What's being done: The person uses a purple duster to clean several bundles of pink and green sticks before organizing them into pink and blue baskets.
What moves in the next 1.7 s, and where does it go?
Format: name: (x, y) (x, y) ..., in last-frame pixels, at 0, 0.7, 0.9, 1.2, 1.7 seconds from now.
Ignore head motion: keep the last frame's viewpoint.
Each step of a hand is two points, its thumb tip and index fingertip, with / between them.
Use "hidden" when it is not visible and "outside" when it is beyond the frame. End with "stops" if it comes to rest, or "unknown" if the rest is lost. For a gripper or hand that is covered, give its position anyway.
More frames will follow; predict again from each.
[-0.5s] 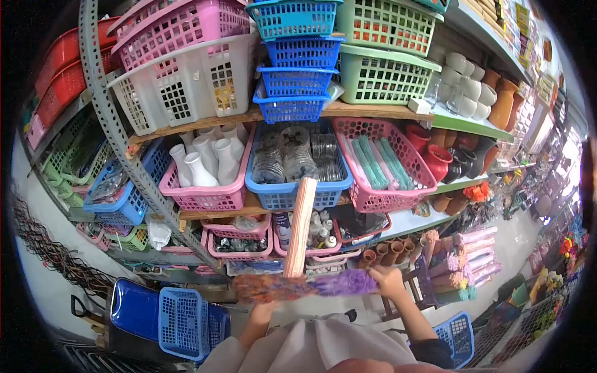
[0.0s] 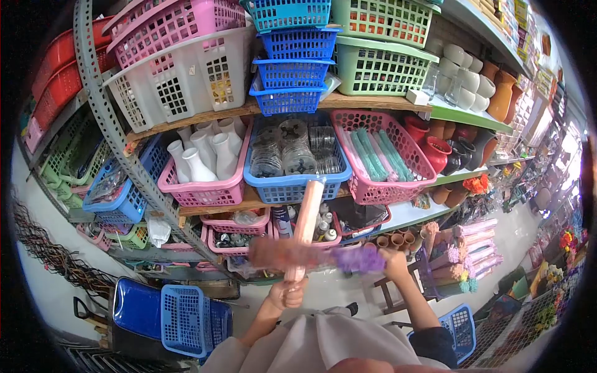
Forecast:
purple and brown duster: (319, 257) (319, 279) (351, 200) (337, 233) (364, 198)
bundle of pale pink sticks: (304, 231) (309, 230) (317, 235) (315, 228) (318, 226)
left hand: (291, 281)/(294, 288) (291, 282)/(292, 293) (296, 284)/(297, 294) (299, 280)/(298, 287) (305, 269)/(301, 266)
right hand: (371, 265)/(377, 252) (371, 270)/(376, 256) (380, 257)/(385, 247) (382, 260)/(388, 249) (387, 258)/(395, 249)

